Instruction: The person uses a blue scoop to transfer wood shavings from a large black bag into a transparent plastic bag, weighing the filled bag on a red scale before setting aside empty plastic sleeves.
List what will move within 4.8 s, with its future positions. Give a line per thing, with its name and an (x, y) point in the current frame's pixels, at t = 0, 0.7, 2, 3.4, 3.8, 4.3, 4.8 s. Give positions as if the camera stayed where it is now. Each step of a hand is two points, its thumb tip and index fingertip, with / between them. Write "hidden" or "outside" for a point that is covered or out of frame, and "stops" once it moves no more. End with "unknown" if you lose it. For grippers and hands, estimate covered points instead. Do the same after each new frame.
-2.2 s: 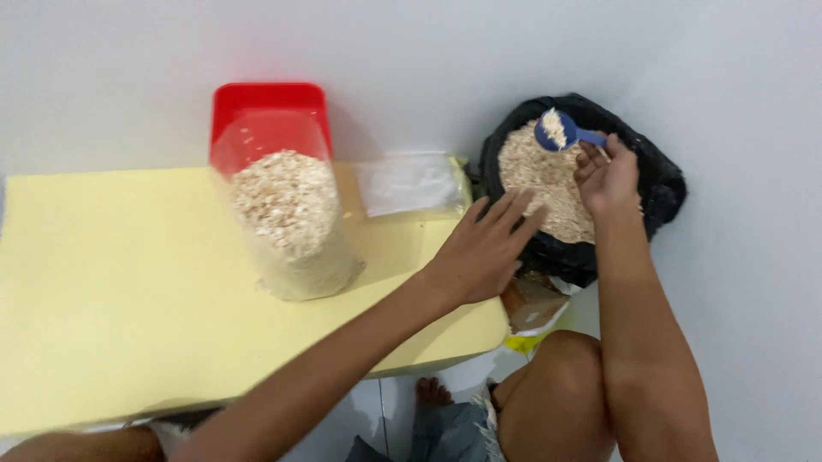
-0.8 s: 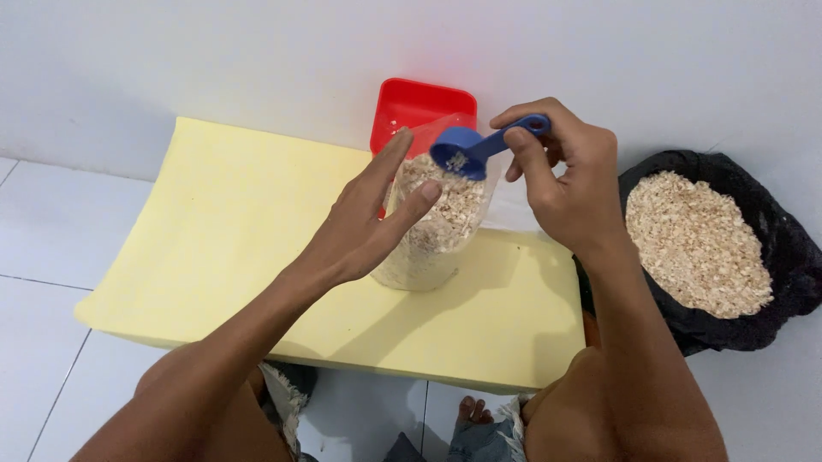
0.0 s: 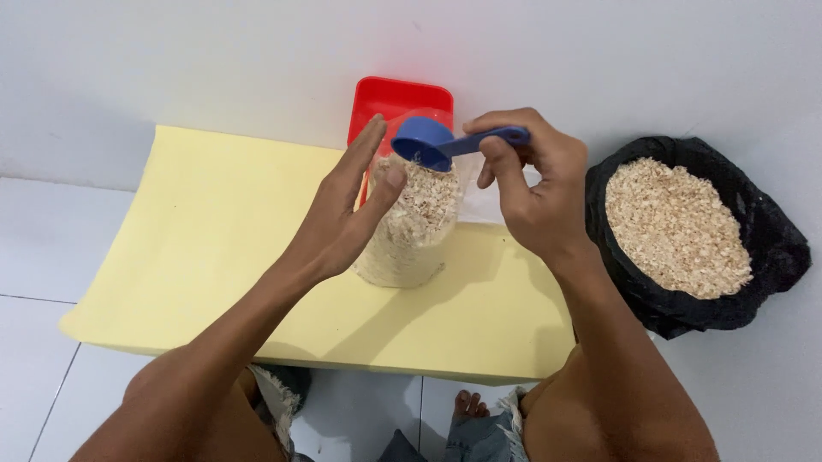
blue plastic scoop: (439, 145) (679, 206) (649, 243) stops
clear bag filled with wood shavings: (410, 216) (410, 216) (416, 212) (414, 198) (425, 5) outside (419, 22)
left hand: (398, 175)/(383, 124) (367, 240)/(344, 161) (419, 270)/(389, 186) (397, 273)/(375, 207) (435, 113)/outside (428, 66)/outside (428, 89)/(360, 27)
right hand: (482, 145)/(471, 130) (711, 173)/(704, 179) (416, 276)/(438, 193) (430, 277)/(430, 206) (468, 104)/(506, 32) (455, 60)/(472, 21) (455, 83)/(455, 40)

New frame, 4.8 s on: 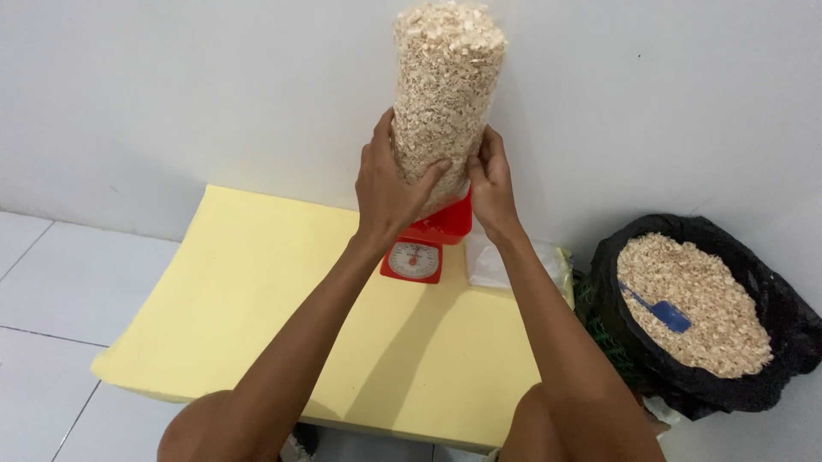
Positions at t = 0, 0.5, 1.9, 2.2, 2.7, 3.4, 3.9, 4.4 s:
clear bag filled with wood shavings: (443, 105) (436, 118) (435, 111) (456, 81) (419, 99) (275, 175) (264, 161) (243, 154)
left hand: (449, 162)/(392, 109) (451, 174)/(387, 122) (453, 184)/(391, 133) (464, 169)/(396, 105) (365, 204)/(323, 94) (275, 231)/(226, 181) (258, 211)/(217, 171) (246, 204)/(204, 177)
right hand: (473, 156)/(474, 120) (470, 173)/(466, 131) (445, 186)/(464, 135) (452, 176)/(482, 115) (385, 211)/(382, 168) (251, 232)/(292, 194) (249, 217)/(281, 177) (230, 226)/(270, 172)

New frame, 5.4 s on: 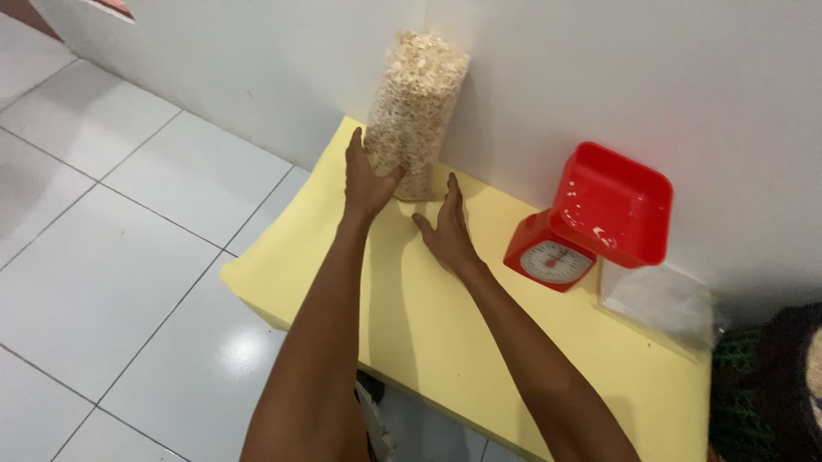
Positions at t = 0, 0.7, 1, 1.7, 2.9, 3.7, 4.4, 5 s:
clear bag filled with wood shavings: (414, 115) (413, 195) stops
stack of folded plastic bags: (659, 302) (659, 302) (659, 302) (658, 296) (657, 312) (665, 352) (613, 389) (611, 376)
left hand: (405, 163)/(360, 129) (387, 168)/(362, 147) (409, 241)/(405, 246) (628, 328)/(617, 283) (593, 317)/(606, 285) (628, 329)/(626, 287) (617, 345)/(610, 343) (636, 333)/(628, 333)
right hand: (419, 215)/(453, 176) (630, 395)/(621, 358) (678, 365)/(709, 329) (672, 301)/(705, 282) (684, 337)/(706, 305) (665, 368)/(668, 353) (621, 383)/(643, 357) (644, 377)/(647, 353)

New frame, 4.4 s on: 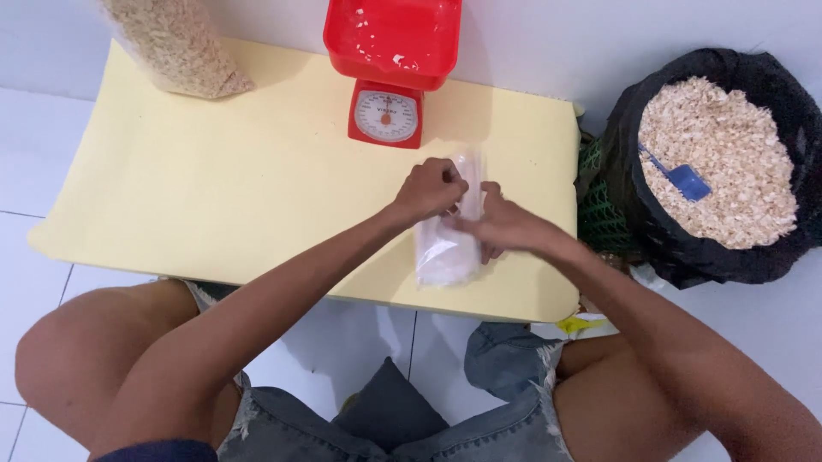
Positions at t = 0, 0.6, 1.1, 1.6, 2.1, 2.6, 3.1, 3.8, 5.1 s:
stack of folded plastic bags: (450, 228) (455, 220) (465, 218) (472, 207) (476, 212) (470, 209) (443, 200) (455, 191) (487, 183)
left hand: (460, 189)/(457, 190) (472, 171)/(469, 175) (462, 168)/(460, 172) (380, 168)/(380, 172) (361, 185)/(360, 185) (365, 187)/(361, 178) (362, 189)/(362, 181) (358, 187)/(359, 179) (355, 193)/(359, 186)
right hand: (448, 219)/(483, 192) (492, 212)/(501, 191) (488, 216)/(500, 196) (500, 210)/(510, 191) (495, 212)/(512, 196) (506, 188)/(525, 148) (419, 204)/(474, 150) (453, 222)/(485, 171) (480, 225)/(499, 209)

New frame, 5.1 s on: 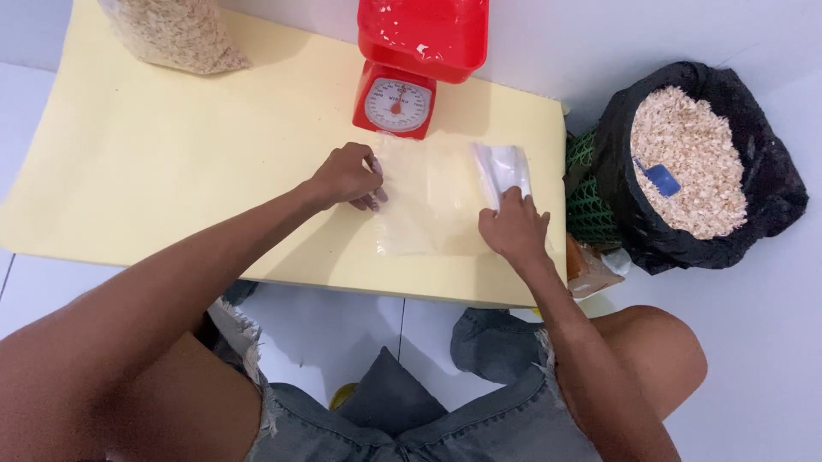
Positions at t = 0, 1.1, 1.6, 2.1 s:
stack of folded plastic bags: (505, 177) (539, 155) (524, 125) (511, 120)
empty clear plastic sleeve: (434, 196) (428, 197) (411, 210) (399, 206)
left hand: (376, 184)/(376, 177) (352, 190)/(351, 191) (333, 195)/(328, 201) (319, 187)/(319, 197)
right hand: (490, 216)/(505, 201) (561, 170)/(557, 164) (551, 109)/(531, 119) (528, 136)/(526, 138)

